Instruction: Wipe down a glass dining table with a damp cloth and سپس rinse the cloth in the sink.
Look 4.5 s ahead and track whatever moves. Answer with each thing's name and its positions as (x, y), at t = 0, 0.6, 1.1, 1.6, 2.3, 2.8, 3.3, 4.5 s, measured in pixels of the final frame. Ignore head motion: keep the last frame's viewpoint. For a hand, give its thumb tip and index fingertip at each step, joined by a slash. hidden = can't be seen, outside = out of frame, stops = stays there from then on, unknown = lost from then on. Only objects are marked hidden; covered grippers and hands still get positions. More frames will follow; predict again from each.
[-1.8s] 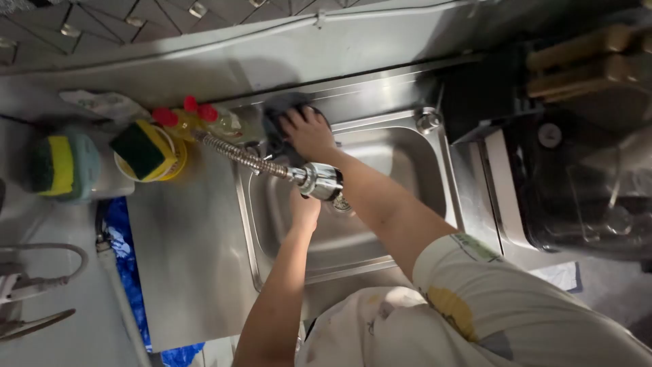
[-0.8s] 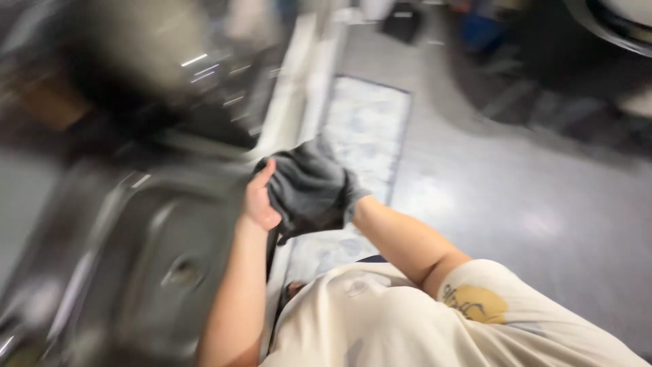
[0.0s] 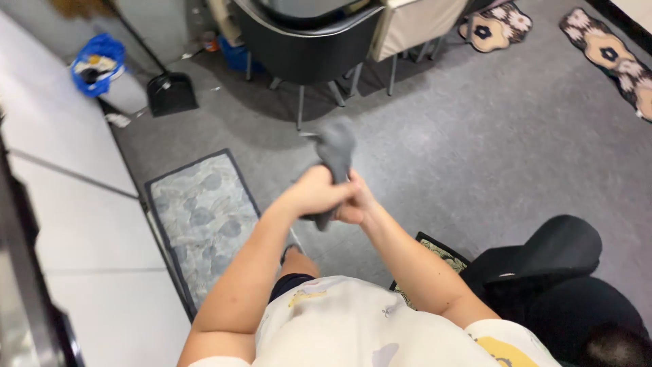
gray cleaning cloth: (333, 168) (390, 50) outside outside outside outside outside outside
left hand: (354, 188)/(353, 186) (400, 77)/(414, 61) outside outside outside outside outside outside
right hand: (350, 162)/(333, 170) (398, 45)/(394, 45) (458, 0)/outside outside outside outside outside outside

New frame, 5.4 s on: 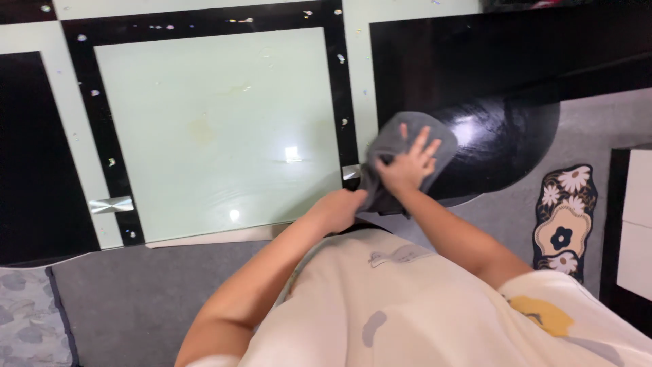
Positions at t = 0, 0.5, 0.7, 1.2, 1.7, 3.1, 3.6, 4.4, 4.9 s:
gray cleaning cloth: (407, 158) (250, 75) (262, 102) (389, 175) (209, 128) (134, 189) (209, 201) (211, 205) (486, 152)
left hand: (348, 211)/(357, 204) (256, 164)/(255, 152) (280, 179)/(280, 166) (323, 208)/(332, 199) (181, 210)/(179, 200) (150, 269)/(142, 268) (195, 255)/(191, 246) (192, 214)/(192, 210) (248, 161)/(210, 136)
right hand: (374, 161)/(403, 125) (220, 92)/(220, 46) (251, 117)/(247, 101) (377, 157)/(401, 155) (187, 122)/(202, 121) (101, 210)/(101, 157) (204, 213)/(178, 194) (206, 224)/(189, 205) (503, 142)/(528, 140)

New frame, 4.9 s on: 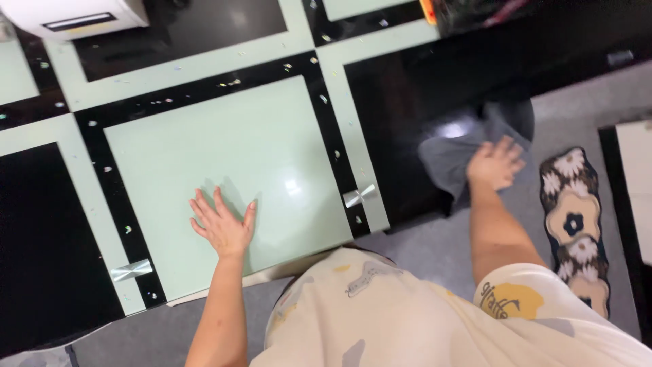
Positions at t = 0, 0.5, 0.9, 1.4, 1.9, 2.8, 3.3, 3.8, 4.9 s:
gray cleaning cloth: (474, 155) (334, 59) (220, 26) (326, 8) (182, 76) (257, 70) (269, 167) (68, 193) (20, 239)
left hand: (255, 205)/(216, 189) (243, 202)/(206, 190) (246, 202)/(210, 191) (244, 200)/(209, 189) (244, 200)/(207, 188) (243, 200)/(209, 188) (226, 211)/(200, 201) (127, 305)/(112, 303) (70, 305)/(29, 302)
right hand: (487, 143)/(510, 137) (308, 47)/(337, 22) (192, 22)/outside outside (157, 74)/(167, 39) (256, 62)/(236, 56) (235, 170)/(259, 131) (62, 216)/(40, 198) outside

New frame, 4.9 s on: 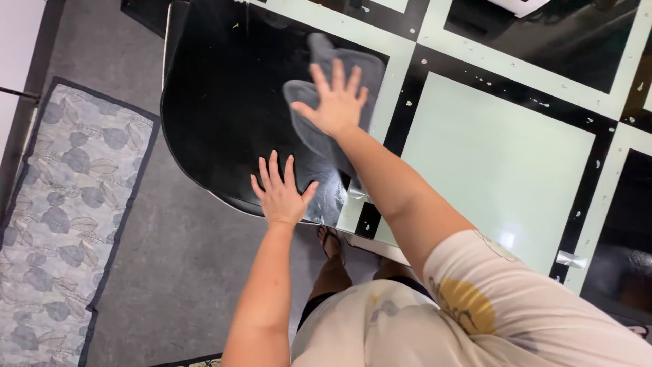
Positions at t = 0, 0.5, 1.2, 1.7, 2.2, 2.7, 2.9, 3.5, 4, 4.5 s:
gray cleaning cloth: (332, 104) (455, 176) (399, 13) (347, 11) (336, 8) (347, 19) (318, 80) (233, 66) (449, 188) (273, 109)
left hand: (315, 182)/(289, 156) (303, 167)/(272, 144) (299, 166)/(272, 143) (300, 167)/(274, 146) (302, 165)/(276, 142) (299, 167)/(275, 144) (300, 167)/(275, 143) (301, 167)/(274, 148) (282, 170)/(257, 150) (190, 225)/(161, 212)
right hand: (294, 108)/(315, 66) (448, 165)/(443, 149) outside (320, 25)/outside outside (332, 16)/outside (309, 73)/(306, 42) (217, 83)/(196, 57) (443, 170)/(466, 157) (264, 89)/(273, 67)

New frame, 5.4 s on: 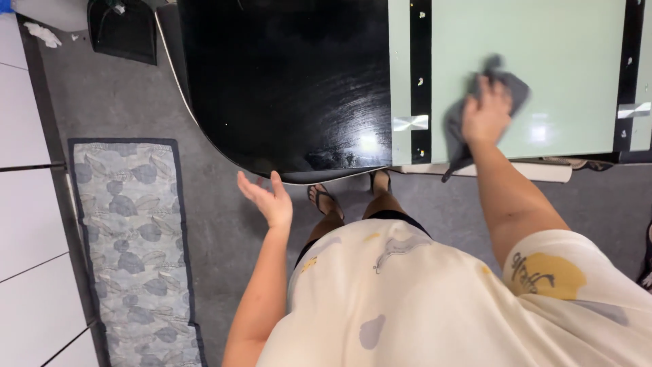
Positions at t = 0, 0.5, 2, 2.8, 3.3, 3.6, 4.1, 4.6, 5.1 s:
gray cleaning cloth: (485, 112) (307, 133) (329, 110) (433, 67) (284, 139) (486, 100) outside outside (562, 45)
left hand: (277, 171)/(244, 166) (280, 204)/(270, 184) (303, 218)/(296, 192) (255, 192)/(248, 179) (279, 145)/(272, 137) (353, 98)/(325, 67) (377, 89)/(353, 59) (378, 90)/(355, 57) (380, 90)/(359, 60)
right hand: (471, 98)/(483, 78) (285, 142)/(289, 112) (308, 117)/(312, 89) (417, 51)/(439, 40) (281, 177)/(265, 157) (462, 96)/(486, 73) outside outside (550, 31)/(586, 17)

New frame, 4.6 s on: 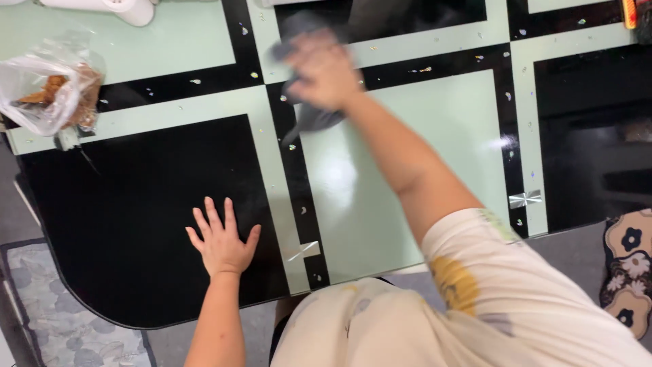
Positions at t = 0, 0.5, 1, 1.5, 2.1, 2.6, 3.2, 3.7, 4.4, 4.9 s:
gray cleaning cloth: (314, 73) (441, 151) (446, 242) (374, 258) (564, 223) outside (597, 81) (621, 159) (430, 21) (456, 117)
left hand: (258, 226)/(227, 198) (258, 228)/(230, 203) (277, 283)/(236, 272) (337, 300)/(305, 277) (453, 231)/(434, 198) (458, 163)/(429, 139) (453, 162)/(425, 138) (453, 164)/(424, 134) (458, 166)/(423, 136) (466, 167)/(436, 136)
right hand: (294, 91)/(286, 58) (426, 141)/(458, 123) (422, 250)/(428, 226) (350, 270)/(357, 244) (540, 216)/(563, 196) outside (577, 68)/(603, 43) (593, 141)/(626, 126) (400, 32)/outside (440, 124)/(436, 110)

